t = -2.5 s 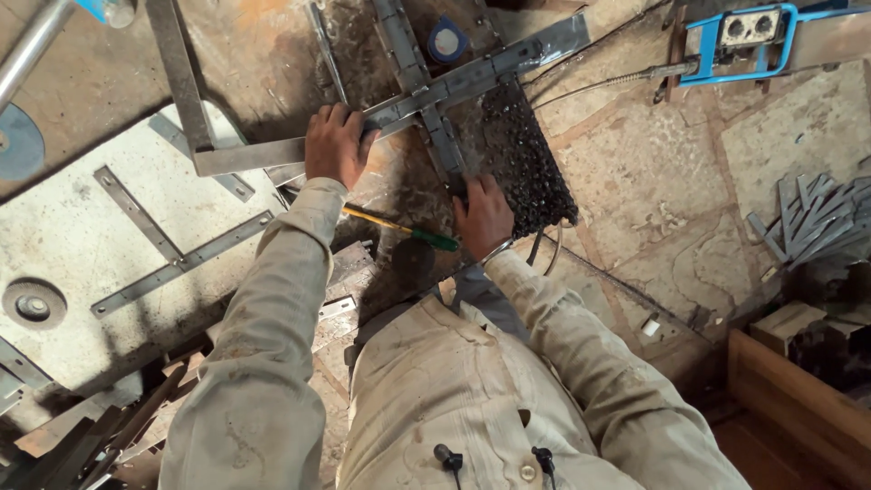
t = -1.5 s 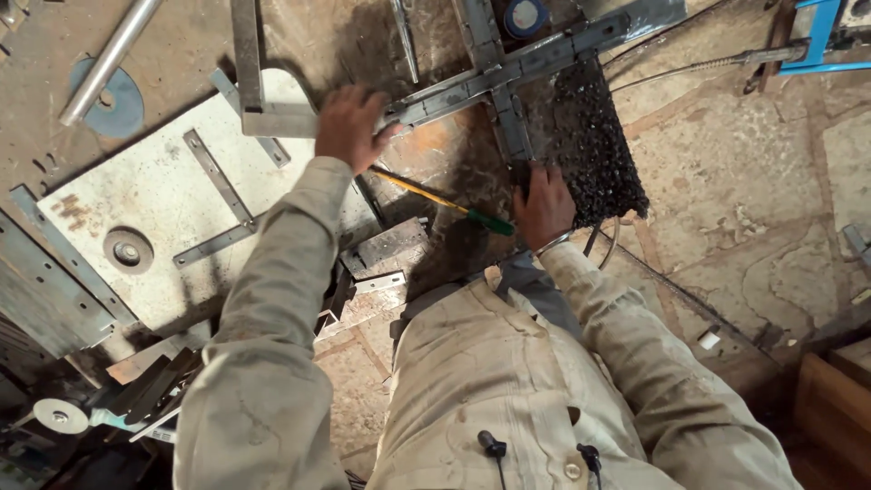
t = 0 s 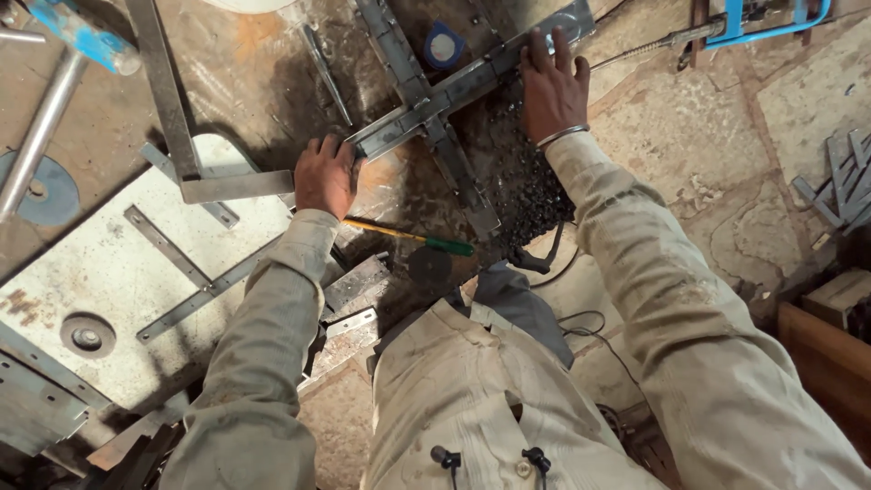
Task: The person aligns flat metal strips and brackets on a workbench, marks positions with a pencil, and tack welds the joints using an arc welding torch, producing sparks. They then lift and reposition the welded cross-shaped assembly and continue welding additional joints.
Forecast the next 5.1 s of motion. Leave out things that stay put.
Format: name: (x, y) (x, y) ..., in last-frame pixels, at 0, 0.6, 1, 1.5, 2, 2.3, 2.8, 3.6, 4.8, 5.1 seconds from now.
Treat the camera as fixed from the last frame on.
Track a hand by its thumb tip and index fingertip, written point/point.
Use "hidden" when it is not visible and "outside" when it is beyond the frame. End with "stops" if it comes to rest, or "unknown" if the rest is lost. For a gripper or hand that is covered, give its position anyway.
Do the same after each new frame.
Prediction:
cross-shaped assembly of flat metal strips: (427, 108) (424, 113) (431, 106) (431, 119) (412, 135) stops
black welding torch with brass nozzle: (536, 261) (536, 261) (536, 261) (550, 278) (538, 282) (600, 291) (516, 205) (473, 193) (459, 192) (465, 189)
left hand: (362, 160)/(349, 154) (361, 168)/(345, 151) (367, 162)/(351, 145) (388, 161)/(374, 150) (471, 274)/(456, 265) (466, 265)/(455, 257) (448, 218)/(443, 214) (470, 209)/(478, 211) (467, 206)/(479, 210) (464, 203)/(483, 213)
right hand: (538, 87)/(528, 43) (546, 83)/(542, 45) (537, 93)/(547, 47) (552, 284)/(565, 259) (550, 295)/(556, 281) (619, 306)/(626, 286) (539, 226)/(539, 235) (496, 216)/(497, 227) (483, 214)/(482, 212) (490, 210)/(494, 225)

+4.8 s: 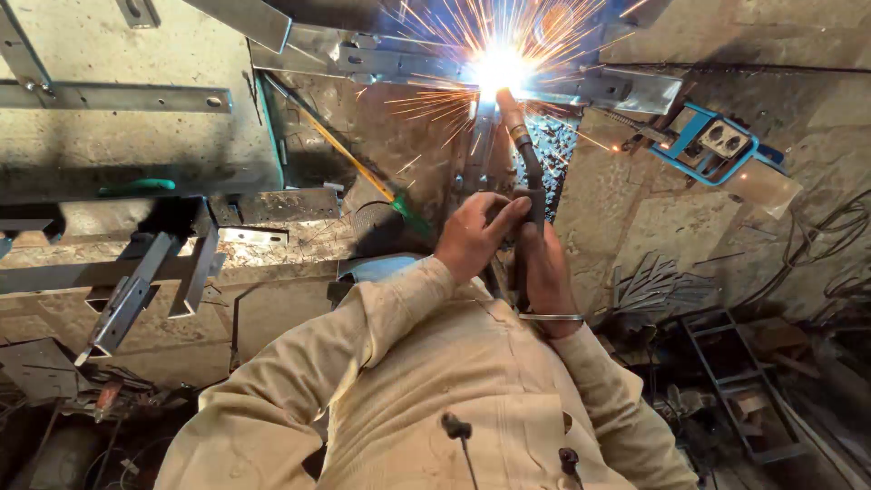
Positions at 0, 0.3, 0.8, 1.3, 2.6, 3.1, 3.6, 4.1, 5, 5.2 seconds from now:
right hand: (534, 225)/(513, 213) (536, 222)/(520, 235) (533, 222)/(516, 232) (531, 222)/(512, 212) (533, 222)/(514, 215) (534, 221)/(515, 217) (529, 219)/(513, 215) stops

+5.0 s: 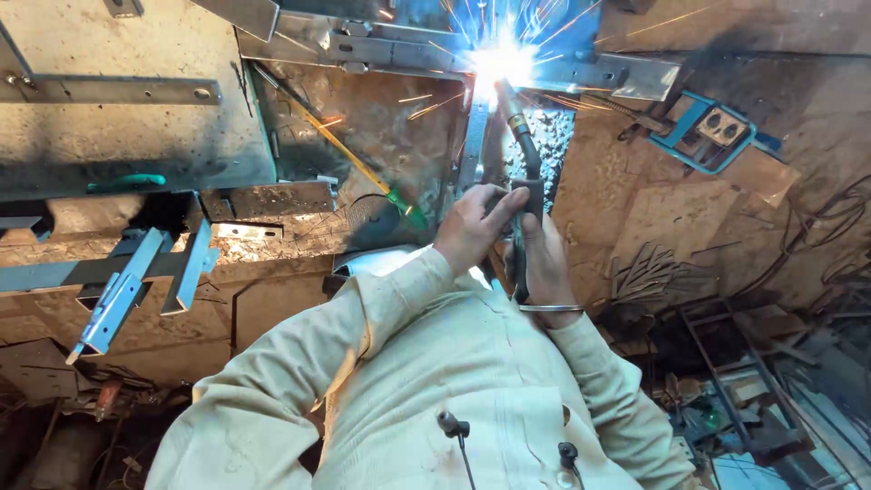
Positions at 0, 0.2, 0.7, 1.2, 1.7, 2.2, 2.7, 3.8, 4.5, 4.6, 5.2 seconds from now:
cross-shaped assembly of flat metal strips: (487, 65) (487, 65) (487, 65) (478, 7) outside outside (462, 282) (397, 148) (395, 167) stops
black welding torch with brass nozzle: (532, 177) (532, 176) (530, 173) (581, 194) (600, 261) (621, 285) (559, 285) (497, 253) (479, 238) stops
left hand: (520, 197)/(509, 201) (520, 196)/(509, 200) (518, 193)/(507, 198) (472, 145)/(436, 134) (463, 91)/(416, 73) outside (364, 359)/(366, 345) (352, 201)/(333, 177) (347, 210)/(337, 199) (345, 210)/(337, 204) (349, 205)/(339, 208)
right hand: (531, 217)/(509, 213) (532, 216)/(510, 209) (530, 213)/(510, 219) (568, 238)/(550, 227) (589, 296)/(573, 291) (606, 315)/(587, 310) (557, 310)/(545, 307) (504, 286)/(504, 285) (489, 268)/(487, 271) stops

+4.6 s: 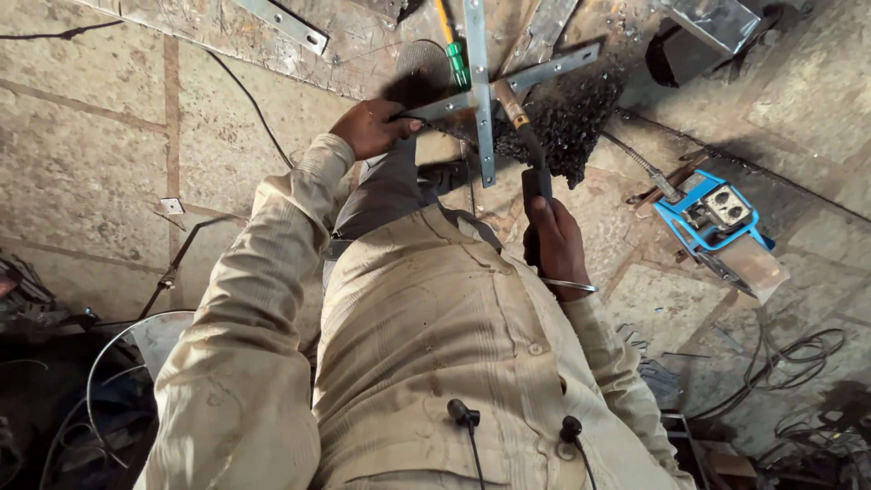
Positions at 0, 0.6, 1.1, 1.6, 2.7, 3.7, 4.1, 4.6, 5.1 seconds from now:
left hand: (419, 125)/(406, 128) (423, 124)/(405, 133) (419, 126)/(404, 132) (418, 125)/(404, 126) (419, 122)/(394, 127) (420, 117)/(402, 128) (419, 117)/(394, 127) (419, 118)/(401, 103) (423, 117)/(403, 102)

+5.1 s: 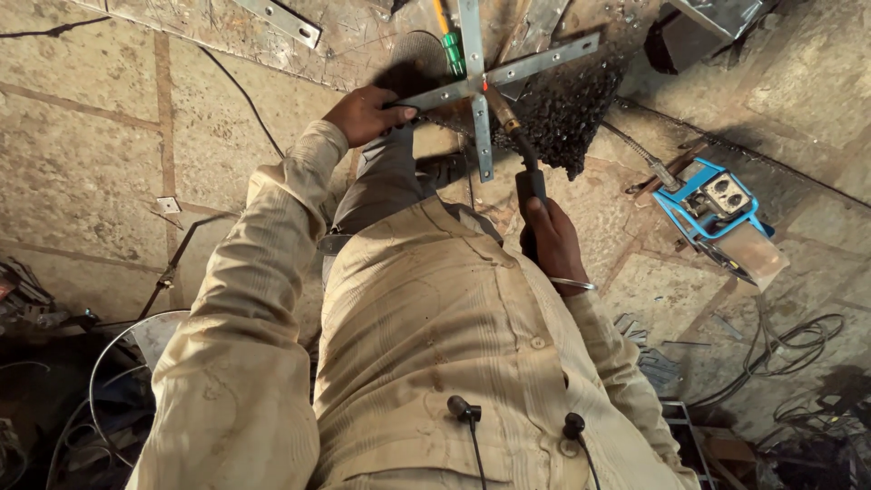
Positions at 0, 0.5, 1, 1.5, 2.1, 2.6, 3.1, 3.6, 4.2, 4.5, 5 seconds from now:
cross-shaped assembly of flat metal strips: (475, 86) (473, 78) (477, 77) (484, 77) (482, 75) (484, 75) (482, 66) stops
black welding torch with brass nozzle: (531, 173) (546, 169) (542, 162) (523, 158) (525, 160) (527, 159) (540, 152) (517, 146) stops
left hand: (413, 114)/(393, 98) (411, 110)/(395, 104) (415, 109)/(401, 111) (420, 107)/(396, 88) (421, 109)/(408, 115) (424, 107)/(408, 114) (402, 95)/(391, 92) (405, 92)/(396, 100) (407, 94)/(396, 103) stops
right hand: (535, 198)/(524, 214) (547, 198)/(533, 209) (543, 195)/(529, 202) (523, 184)/(517, 204) (526, 187)/(522, 206) (529, 187)/(521, 197) (542, 185)/(530, 202) (520, 175)/(514, 192) stops

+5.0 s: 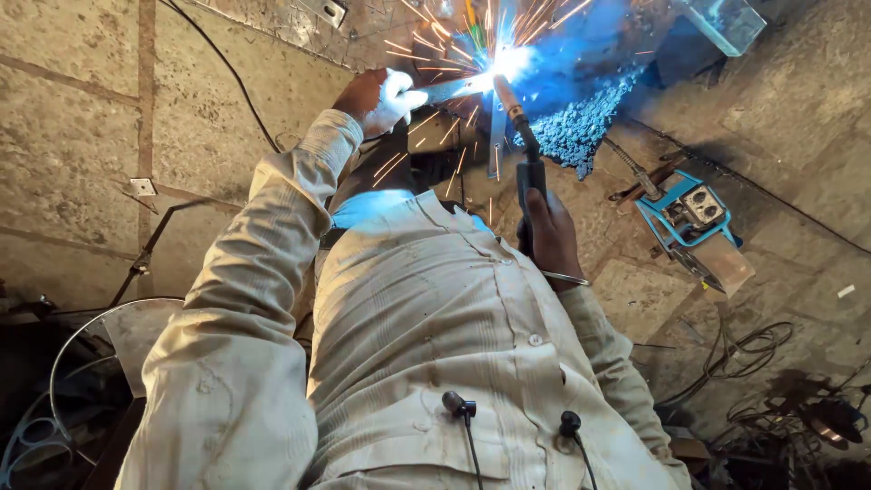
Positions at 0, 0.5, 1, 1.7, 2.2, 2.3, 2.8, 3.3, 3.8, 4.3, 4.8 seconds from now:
cross-shaped assembly of flat metal strips: (501, 78) (500, 77) (499, 76) (501, 75) (501, 74) (502, 73) (503, 72) (503, 72) (504, 72) (506, 59) (522, 23)
black welding torch with brass nozzle: (531, 162) (531, 162) (530, 162) (531, 161) (532, 163) (533, 162) (532, 163) (530, 163) (543, 164) (558, 181) (605, 224)
left hand: (425, 98)/(408, 111) (423, 94)/(405, 110) (422, 93)/(406, 103) (423, 90)/(407, 105) (423, 89)/(408, 101) (424, 89)/(407, 103) (424, 86)/(411, 100) (424, 87)/(409, 99) (424, 90)/(416, 101) (430, 92)/(415, 100) (435, 72)/(415, 94)
right hand: (534, 191)/(524, 205) (533, 192)/(523, 205) (533, 190)/(524, 209) (534, 190)/(523, 199) (533, 192)/(525, 206) (534, 191)/(522, 200) (533, 193)/(523, 205) (532, 193)/(521, 206) (542, 194)/(531, 198) (555, 211)/(540, 222) (592, 251)/(572, 253)

